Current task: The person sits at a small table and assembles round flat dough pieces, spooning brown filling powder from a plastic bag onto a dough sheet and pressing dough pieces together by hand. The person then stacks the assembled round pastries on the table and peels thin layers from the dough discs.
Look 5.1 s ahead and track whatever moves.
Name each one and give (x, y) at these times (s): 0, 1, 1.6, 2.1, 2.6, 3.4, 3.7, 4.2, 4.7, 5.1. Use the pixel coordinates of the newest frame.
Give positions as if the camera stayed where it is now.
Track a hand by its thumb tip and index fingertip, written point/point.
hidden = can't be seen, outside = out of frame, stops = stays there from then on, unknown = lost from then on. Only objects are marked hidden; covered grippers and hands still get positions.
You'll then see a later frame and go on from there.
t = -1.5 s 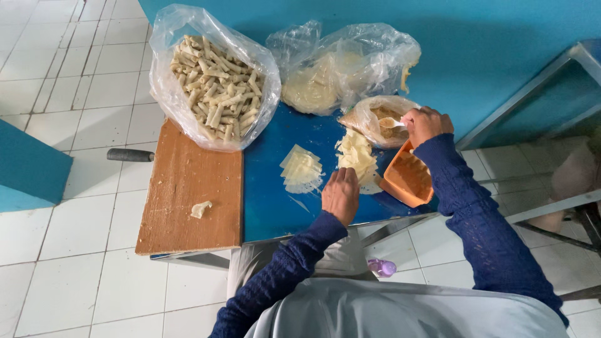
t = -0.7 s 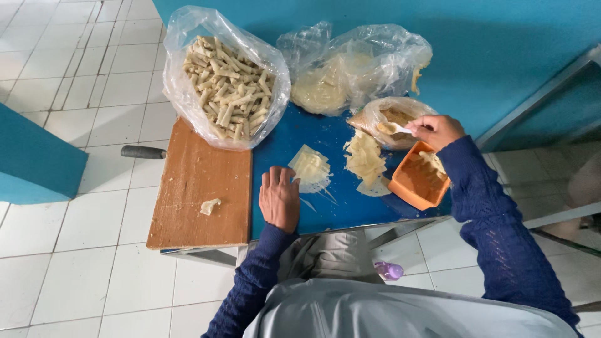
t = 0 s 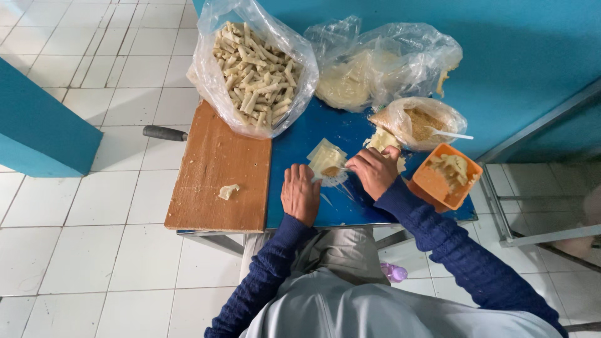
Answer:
white plastic spoon: (340, 169) (424, 131) stops
small torn dough piece: hidden (380, 152) (380, 152) (330, 173) (329, 172) (330, 173) (332, 174) hidden hidden hidden
left hand: (318, 182)/(311, 178) (300, 182)/(306, 174) (305, 189)/(307, 182) (312, 180)/(307, 178) (318, 183)/(308, 172) (318, 178)/(315, 174) (325, 176)/(321, 169) (332, 189)/(330, 174) (325, 171)/(324, 170) (324, 171)/(326, 170)
right hand: (352, 167)/(350, 167) (388, 159)/(378, 156) (380, 152)/(379, 151) (337, 171)/(339, 167) (351, 172)/(354, 169) (345, 171)/(344, 167) (346, 178)/(341, 171) (339, 171)/(342, 170) (335, 177)/(338, 172) (334, 171)/(335, 167)

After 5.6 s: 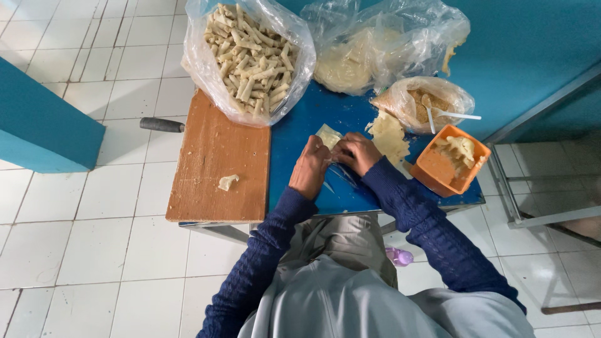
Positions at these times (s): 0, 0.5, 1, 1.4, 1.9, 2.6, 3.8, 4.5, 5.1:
thin dough wrapper: (330, 148) (329, 151) (330, 152) (330, 152) (327, 155) (328, 153) (327, 153) (323, 145) (342, 124)
left hand: (328, 161)/(329, 156) (328, 161)/(327, 152) (326, 162)/(325, 159) (322, 161)/(325, 156) (321, 164)/(323, 150) (318, 166)/(324, 163) (321, 162)/(320, 148) (326, 176)/(329, 159) (326, 177)/(331, 159)
right hand: (335, 158)/(337, 152) (335, 156)/(336, 150) (338, 158)/(339, 152) (337, 159)/(334, 151) (334, 154)/(331, 150) (336, 156)/(333, 151) (342, 150)/(330, 145) (330, 144)/(317, 131) (351, 125)/(345, 108)

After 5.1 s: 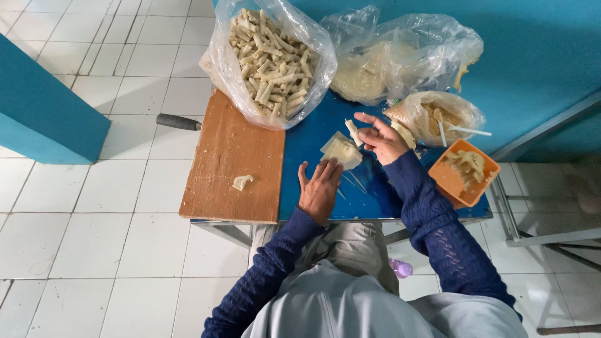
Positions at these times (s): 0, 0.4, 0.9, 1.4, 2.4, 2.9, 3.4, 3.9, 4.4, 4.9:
white plastic spoon: (440, 127) (440, 127) (440, 127) (436, 121) (440, 133) (445, 128) (362, 176) (352, 187) (444, 126) (442, 123)
thin dough wrapper: (342, 153) (342, 153) (342, 152) (343, 152) (334, 180) stops
stack of thin dough wrappers: (341, 150) (341, 150) (342, 150) (345, 151) (337, 179) (336, 174) stops
left hand: (335, 183)/(341, 165) (323, 163)/(321, 150) (325, 148)/(323, 143) (328, 149)/(329, 136) (320, 175)/(315, 173) (319, 190)/(313, 170) (320, 195)/(317, 177) (324, 193)/(319, 174) (333, 195)/(326, 177) (333, 196)/(330, 184)
right hand: (362, 133)/(357, 116) (370, 66)/(357, 44) (452, 117)/(455, 116) (432, 132)/(443, 122) (451, 132)/(449, 134) (460, 132)/(455, 127) (379, 177)/(374, 174) (376, 192)/(363, 188) (457, 129)/(456, 131) (362, 195)/(361, 190)

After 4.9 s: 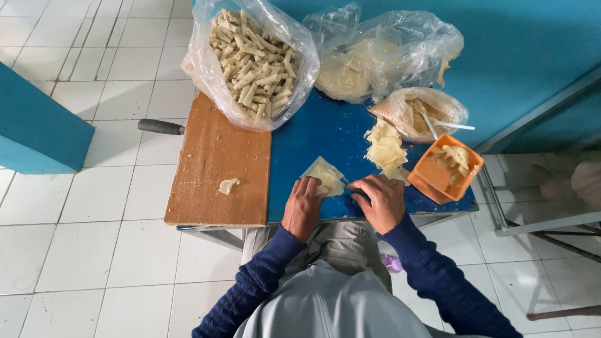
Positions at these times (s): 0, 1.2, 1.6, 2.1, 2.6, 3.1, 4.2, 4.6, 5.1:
thin dough wrapper: (326, 179) (324, 180) (324, 177) (324, 175) (324, 175) (323, 177) (319, 172) (289, 70) hidden
left hand: (323, 195)/(319, 184) (329, 205)/(322, 186) (321, 185)/(320, 186) (323, 190)/(320, 186) (321, 180)/(322, 181) (319, 183)/(318, 177) (328, 203)/(330, 181) (330, 205)/(335, 182) (328, 203)/(335, 185)
right hand: (352, 193)/(351, 188) (338, 191)/(335, 186) (332, 176)/(333, 175) (328, 188)/(329, 182) (328, 182)/(328, 178) (328, 180)/(328, 175) (327, 171)/(319, 165) (342, 85)/(330, 72) (431, 125)/(439, 119)

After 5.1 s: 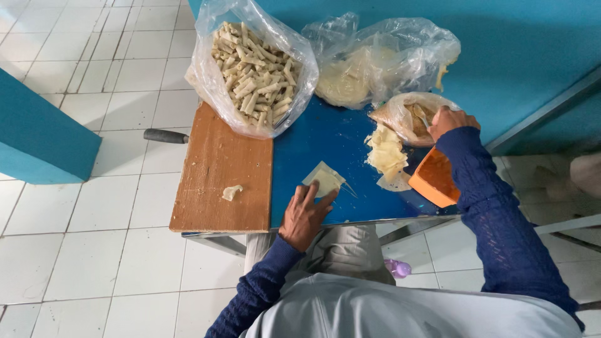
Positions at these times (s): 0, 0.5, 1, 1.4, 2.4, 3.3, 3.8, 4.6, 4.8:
white plastic spoon: (425, 119) (429, 114) (420, 115) (423, 111) (432, 121) (335, 182) (398, 144) (428, 123) (428, 123)
left hand: (330, 208)/(336, 189) (328, 208)/(335, 189) (326, 207)/(333, 189) (326, 208)/(333, 189) (326, 209)/(335, 192) (306, 190)/(305, 188) (316, 183)/(314, 177) (322, 204)/(320, 182) (323, 203)/(321, 183)
right hand: (431, 128)/(439, 122) (438, 121)/(437, 118) (426, 125)/(428, 126) (435, 116)/(433, 118) (449, 126)/(450, 125) (352, 178)/(351, 178) (417, 148)/(412, 150) (339, 183)/(337, 181) (340, 184)/(335, 181)

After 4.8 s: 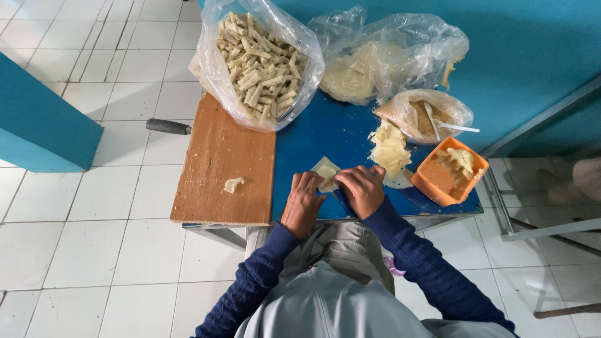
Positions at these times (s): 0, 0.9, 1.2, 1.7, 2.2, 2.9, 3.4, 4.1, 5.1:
left hand: (325, 198)/(323, 179) (320, 182)/(320, 181) (319, 176)/(323, 175) (321, 179)/(321, 176) (319, 176)/(320, 173) (322, 194)/(322, 173) (331, 203)/(333, 181) (338, 206)/(342, 180) (315, 178)/(305, 170)
right hand: (342, 181)/(337, 177) (333, 173)/(332, 172) (332, 180)/(329, 176) (329, 179)/(331, 175) (326, 178)/(328, 174) (340, 171)/(324, 157) (331, 166)/(322, 159) (433, 115)/(432, 115) (462, 124)/(456, 125)

